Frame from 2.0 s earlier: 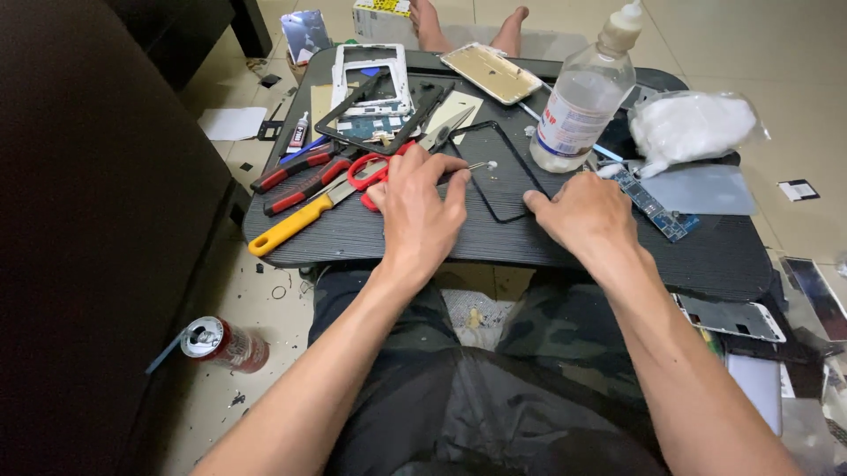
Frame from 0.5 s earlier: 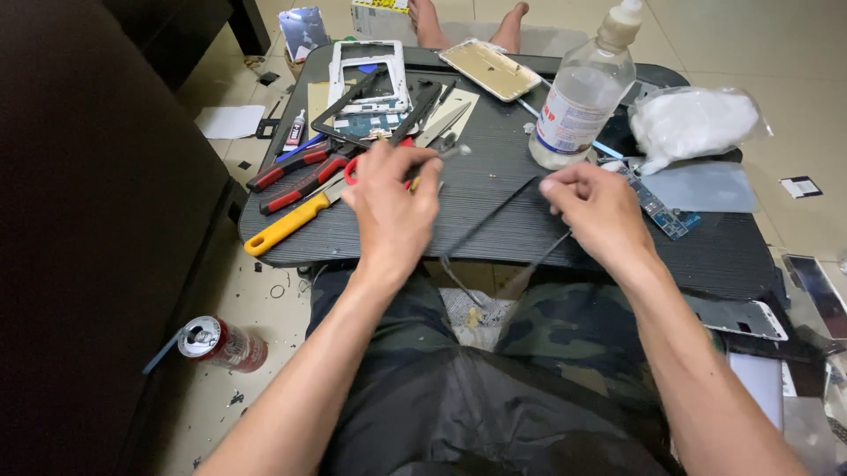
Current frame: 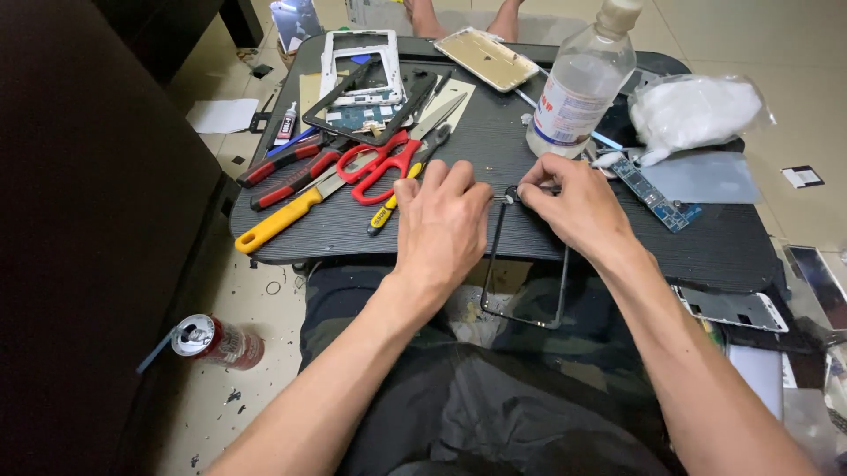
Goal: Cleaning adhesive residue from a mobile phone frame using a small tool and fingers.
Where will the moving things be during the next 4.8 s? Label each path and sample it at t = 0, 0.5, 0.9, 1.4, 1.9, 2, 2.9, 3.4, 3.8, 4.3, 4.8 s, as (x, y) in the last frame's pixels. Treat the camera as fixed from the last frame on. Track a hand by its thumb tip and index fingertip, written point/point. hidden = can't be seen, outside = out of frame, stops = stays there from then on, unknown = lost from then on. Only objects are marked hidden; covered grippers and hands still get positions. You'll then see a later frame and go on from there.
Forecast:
curved metal tweezers: (470, 202) (468, 199) (460, 204) (463, 202) (464, 199) (465, 199) (456, 203) (454, 202) (462, 197) (464, 194) (461, 185)
left hand: (483, 198)/(485, 200) (485, 197)/(485, 197) (478, 197)/(486, 199) (475, 202)/(481, 195) (481, 196)/(480, 194) (481, 197)/(481, 197) (475, 202)/(481, 193) (471, 205)/(480, 191) (478, 197)/(477, 194) (483, 194)/(482, 192) (478, 186)/(476, 184)

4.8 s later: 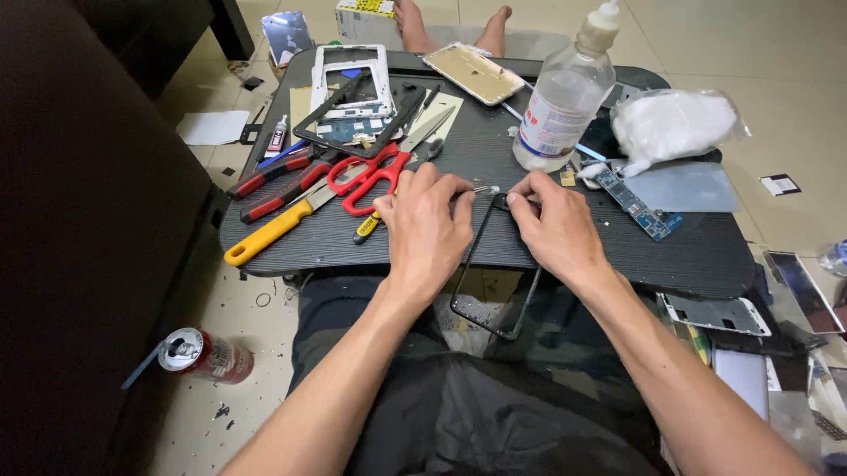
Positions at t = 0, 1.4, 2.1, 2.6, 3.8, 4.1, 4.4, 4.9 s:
left hand: (469, 198)/(467, 195) (474, 202)/(476, 195) (466, 211)/(473, 205) (472, 208)/(477, 200) (469, 211)/(475, 201) (468, 206)/(469, 201) (480, 208)/(482, 207) (473, 205)/(474, 201)
right hand: (515, 200)/(512, 199) (511, 202)/(509, 202) (497, 214)/(509, 203) (499, 213)/(511, 201) (499, 213)/(507, 199) (499, 212)/(507, 199) (498, 210)/(506, 196) (512, 210)/(517, 194)

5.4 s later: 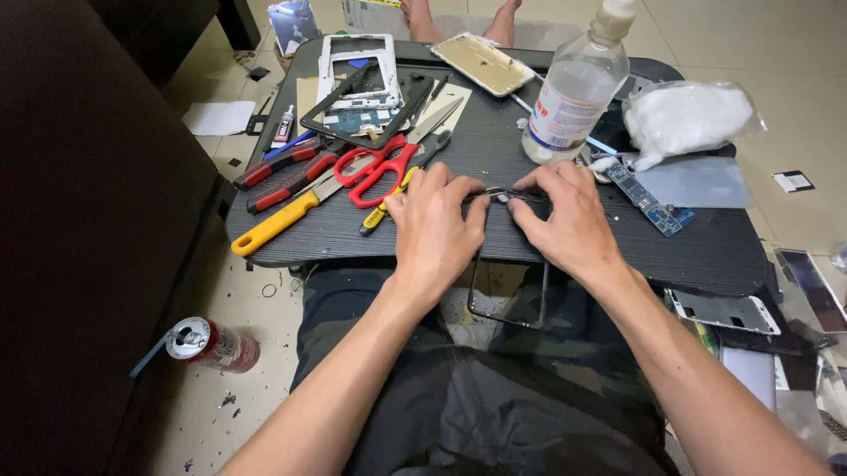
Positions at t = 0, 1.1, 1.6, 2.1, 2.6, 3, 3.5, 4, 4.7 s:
left hand: (480, 201)/(480, 192) (470, 196)/(470, 193) (470, 199)/(472, 195) (477, 205)/(478, 201) (464, 205)/(463, 202) stops
right hand: (516, 202)/(519, 187) (511, 198)/(510, 190) (509, 197)/(512, 192) (501, 212)/(502, 188) (512, 199)/(504, 189) stops

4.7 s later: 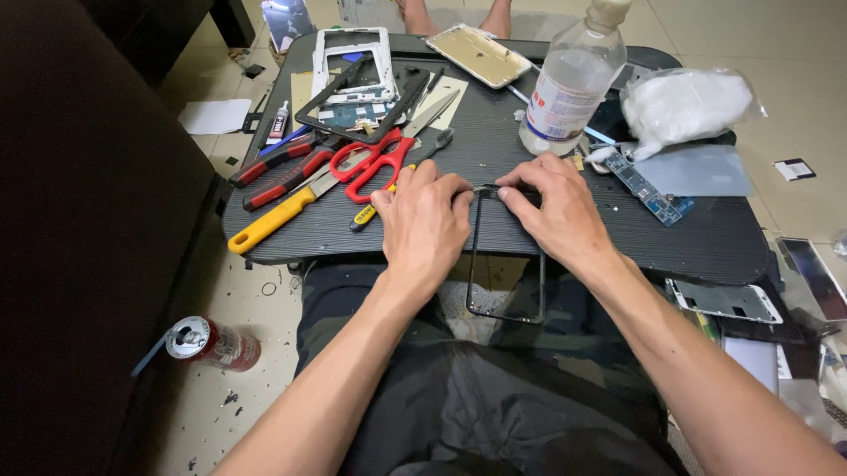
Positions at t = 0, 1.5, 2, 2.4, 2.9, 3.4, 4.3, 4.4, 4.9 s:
black phone frame: (510, 253) (509, 255) (507, 253) (508, 253) (511, 250) (511, 250) (516, 241) stops
curved metal tweezers: (455, 194) (453, 199) (454, 195) (452, 195) (447, 197) (441, 195) (430, 189) stops
left hand: (466, 195)/(467, 194) (463, 197)/(465, 194) (462, 200)/(462, 192) (463, 199)/(465, 195) (460, 197)/(459, 191) (459, 195)/(456, 189) (451, 190)/(448, 179) stops
right hand: (506, 194)/(503, 187) (506, 191)/(502, 186) (507, 190)/(502, 185) (507, 190)/(502, 184) (527, 168)/(523, 160) (501, 190)/(502, 192) (489, 185)/(502, 191) (491, 188)/(501, 193) (510, 189)/(508, 186)

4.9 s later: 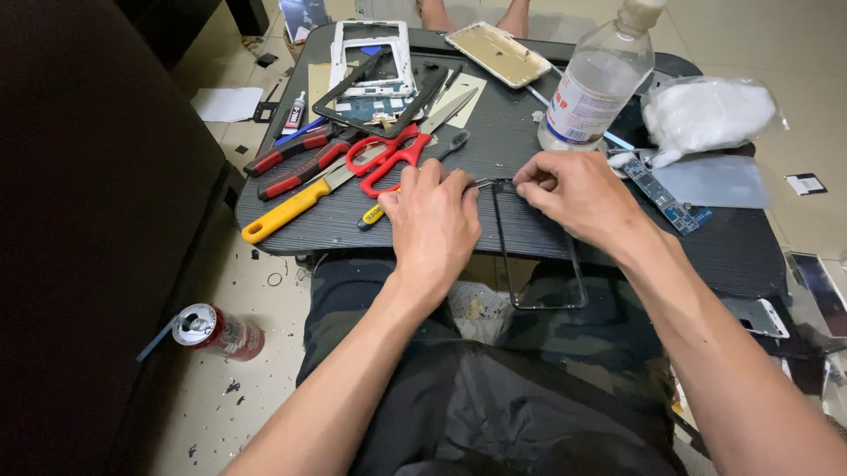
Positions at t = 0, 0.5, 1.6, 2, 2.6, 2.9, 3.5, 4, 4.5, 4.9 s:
curved metal tweezers: (467, 188) (465, 187) (469, 190) (469, 177) (486, 148) stops
thin straight metal tool: hidden hidden hidden hidden (455, 177) (455, 177) (493, 167) (492, 162) (490, 166) (493, 171)
left hand: (474, 187)/(467, 180) (477, 185)/(468, 185) (480, 192)/(475, 184) (477, 183)/(468, 167) (434, 183)/(425, 169) (442, 187)/(434, 184) (496, 195)/(500, 184) (515, 194)/(513, 175) (504, 193)/(511, 174) (501, 195)/(512, 178)
right hand: (528, 189)/(527, 186) (509, 185)/(523, 192) (536, 167)/(536, 165) (532, 183)/(528, 175) (541, 182)/(539, 176) (535, 185)/(533, 180) stops

